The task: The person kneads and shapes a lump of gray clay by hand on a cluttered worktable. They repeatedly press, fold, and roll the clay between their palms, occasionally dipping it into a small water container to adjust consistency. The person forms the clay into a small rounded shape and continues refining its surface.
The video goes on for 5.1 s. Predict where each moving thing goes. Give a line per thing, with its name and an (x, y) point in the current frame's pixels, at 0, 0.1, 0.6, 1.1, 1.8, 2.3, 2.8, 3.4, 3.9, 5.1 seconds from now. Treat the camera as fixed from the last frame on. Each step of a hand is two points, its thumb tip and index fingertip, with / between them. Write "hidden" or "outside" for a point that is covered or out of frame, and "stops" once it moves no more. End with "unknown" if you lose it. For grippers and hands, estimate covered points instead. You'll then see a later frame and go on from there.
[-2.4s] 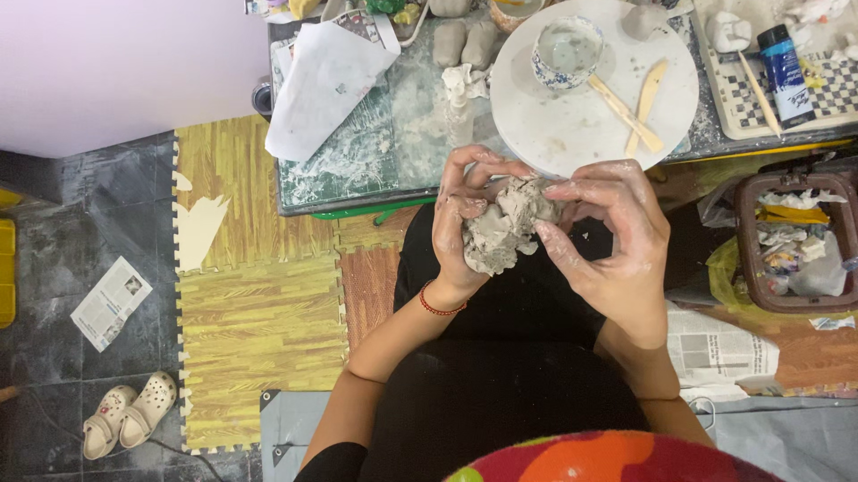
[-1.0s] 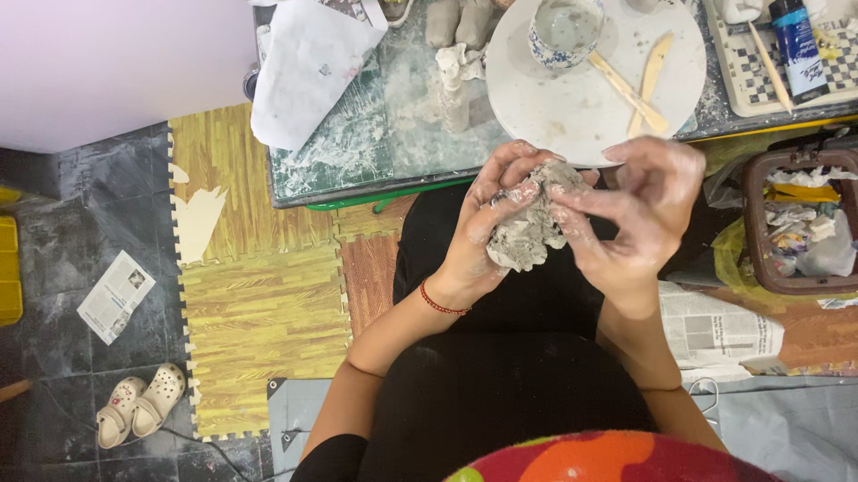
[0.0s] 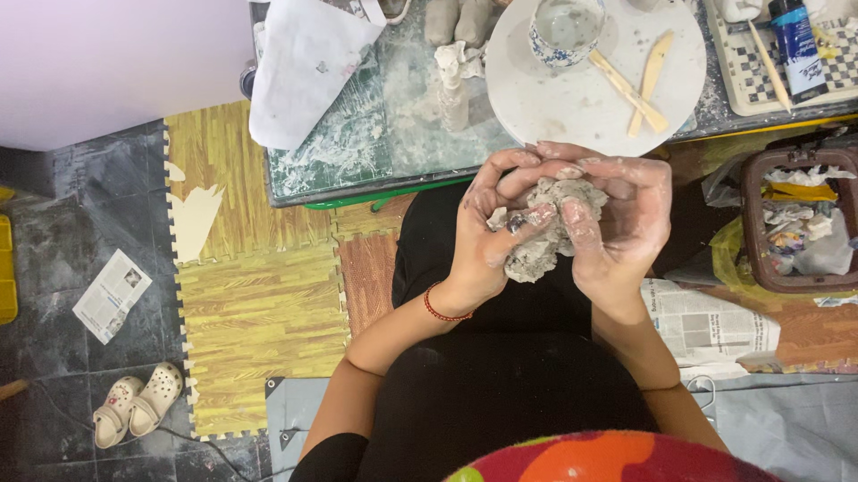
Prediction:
lump of gray clay: (547, 228) (549, 227) (543, 218) (537, 207) (536, 202) (538, 198) (538, 195) (542, 195) (540, 194) (574, 204)
left hand: (549, 218)/(531, 174) (549, 219)/(529, 175) (527, 195)/(517, 162) (530, 179)/(507, 159) (523, 177)/(511, 144) (528, 179)/(508, 146) (523, 169)/(508, 134) (523, 174)/(513, 141) (521, 171)/(511, 143) (562, 179)/(559, 153)
right hand: (563, 199)/(597, 176) (568, 200)/(598, 175) (581, 191)/(566, 170) (554, 199)/(575, 181) (561, 178)/(572, 161) (550, 178)/(564, 156) (561, 151)/(577, 142) (590, 163)/(585, 163) (645, 150)/(624, 156) (644, 241)/(640, 233)

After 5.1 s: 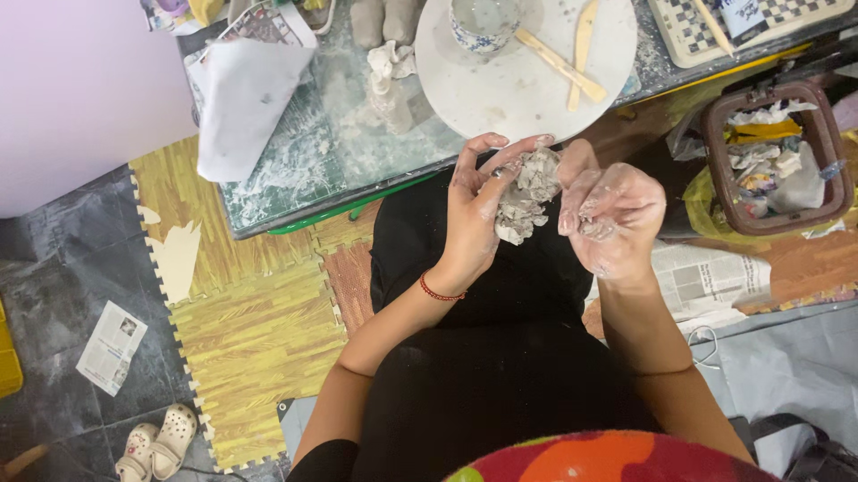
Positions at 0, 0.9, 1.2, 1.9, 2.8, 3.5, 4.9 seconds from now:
lump of gray clay: (528, 193) (535, 193) (666, 161) (776, 132) (681, 131) (662, 134) (653, 135)
left hand: (512, 170)/(506, 143) (517, 158)/(517, 146) (661, 116)/(670, 108) (772, 87)/(790, 87) (661, 93)/(656, 89) (639, 91)/(643, 80) (626, 95)/(631, 77)
right hand: (591, 227)/(590, 216) (625, 176)/(642, 167) outside outside (656, 183)/(689, 173) (651, 195)/(685, 184) (671, 181)/(707, 173)

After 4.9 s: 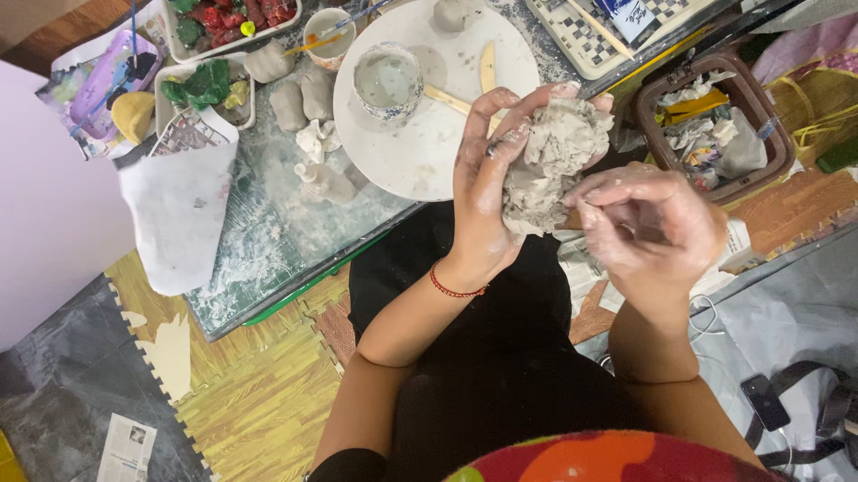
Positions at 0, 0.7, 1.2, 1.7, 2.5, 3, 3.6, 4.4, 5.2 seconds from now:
lump of gray clay: (554, 163) (558, 176) (550, 170) (556, 180) (552, 165) (561, 177) (569, 173) (671, 132) (641, 121)
left hand: (518, 134)/(519, 115) (529, 146)/(529, 131) (520, 149)/(502, 125) (520, 150)/(518, 128) (525, 149)/(501, 134) (529, 143)/(531, 130) (535, 141)/(544, 119) (657, 96)/(672, 84) (631, 85)/(660, 60)
right hand: (579, 204)/(608, 190) (540, 244)/(613, 260) (526, 237)/(597, 254) (541, 267)/(627, 279) (548, 228)/(607, 265) (575, 245)/(635, 228) (597, 233)/(635, 226) (820, 126)/(822, 116) (731, 159)/(722, 158)

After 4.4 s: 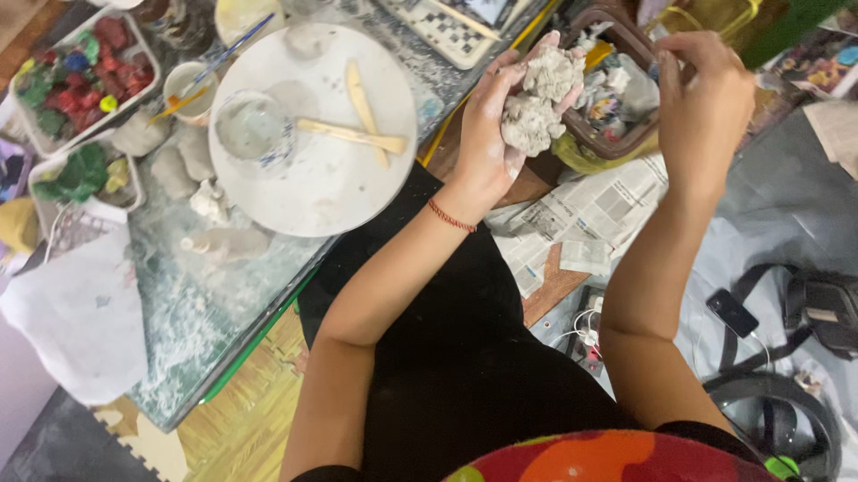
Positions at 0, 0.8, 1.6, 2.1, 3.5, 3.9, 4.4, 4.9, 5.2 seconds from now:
lump of gray clay: (542, 102) (505, 102) (428, 181) (426, 183) (436, 194) (431, 193) (426, 195) (432, 203) (434, 205)
left hand: (516, 72)/(527, 55) (481, 72)/(503, 39) (393, 152)/(399, 135) (390, 151)/(397, 136) (397, 164)/(415, 146) (396, 169)/(422, 133) (388, 172)/(417, 134) (391, 174)/(413, 141) (394, 175)/(423, 144)
right hand: (670, 58)/(669, 49) (589, 123)/(583, 122) (504, 223)/(515, 208) (493, 209)/(513, 196) (468, 224)/(519, 190) (436, 235)/(464, 229) (455, 228)/(484, 205) (466, 241)/(520, 204) (463, 250)/(519, 212)

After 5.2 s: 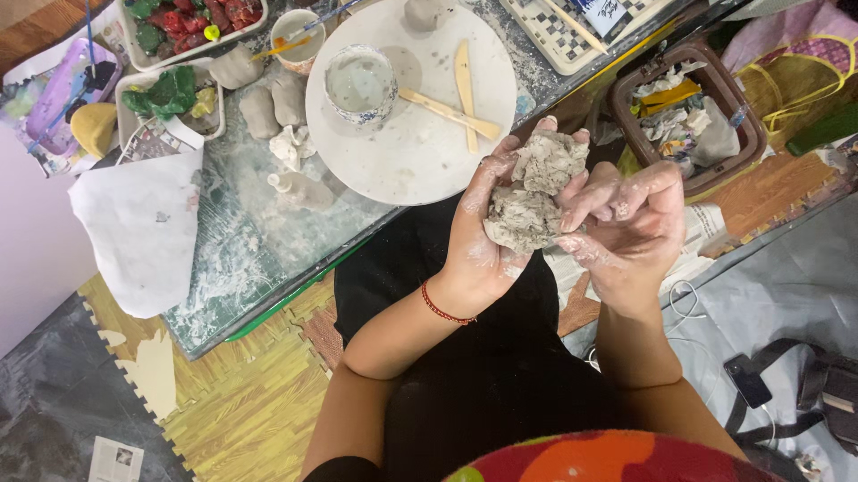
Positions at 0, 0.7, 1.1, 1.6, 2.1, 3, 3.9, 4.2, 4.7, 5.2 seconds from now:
lump of gray clay: (535, 191) (534, 191) (534, 191) (533, 190) (528, 188) (529, 191) (497, 199) (504, 211) (490, 228) (479, 221)
left hand: (506, 153)/(542, 130) (506, 154)/(525, 140) (508, 154)/(527, 140) (505, 151)/(527, 134) (496, 155)/(523, 133) (469, 156)/(507, 148) (432, 143)/(482, 165) (442, 194)/(505, 204) (417, 264)/(330, 130) (437, 225)/(378, 140)
right hand: (560, 239)/(624, 216) (560, 248)/(632, 228) (562, 248)/(627, 230) (564, 248)/(626, 231) (539, 224)/(587, 232) (512, 224)/(558, 139) (587, 205)/(514, 123) (603, 168)/(496, 102) (534, 258)/(461, 187) (509, 166)/(485, 194)

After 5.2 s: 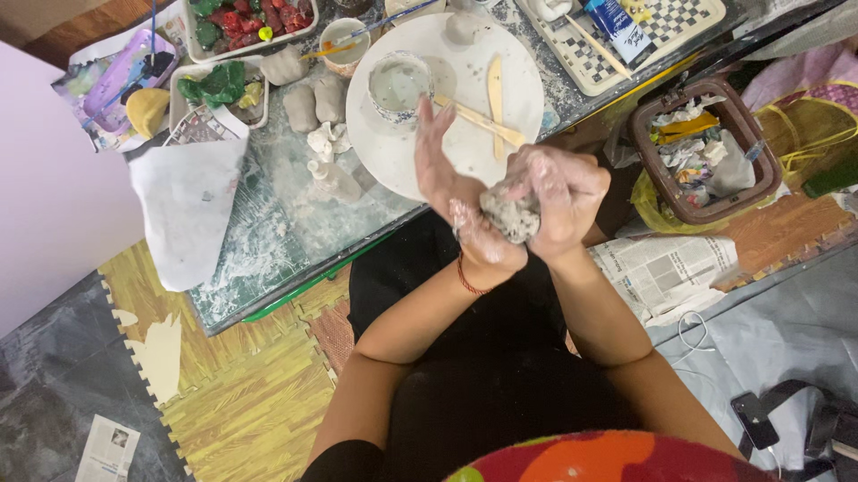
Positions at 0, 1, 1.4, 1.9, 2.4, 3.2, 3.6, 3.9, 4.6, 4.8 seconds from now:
lump of gray clay: (511, 213) (543, 198) (544, 179) (542, 186) (546, 201) (525, 188) (523, 168) (523, 169) (508, 186) (504, 184)
left hand: (474, 211)/(426, 130) (527, 161)/(525, 165) (550, 175)/(523, 124) (523, 139)/(523, 152) (514, 159)/(543, 123) (501, 145)/(527, 151) (504, 149)/(516, 114) (510, 177)/(516, 133) (483, 137)/(484, 156) (468, 126)/(490, 147)
right hand: (543, 164)/(516, 191) (520, 204)/(580, 152) (571, 168)/(569, 155) (596, 140)/(578, 154) (594, 162)/(558, 145) (597, 216)/(589, 147) (533, 196)/(543, 134) (519, 191)/(547, 141) (517, 148)/(534, 175) (546, 134)/(544, 160)

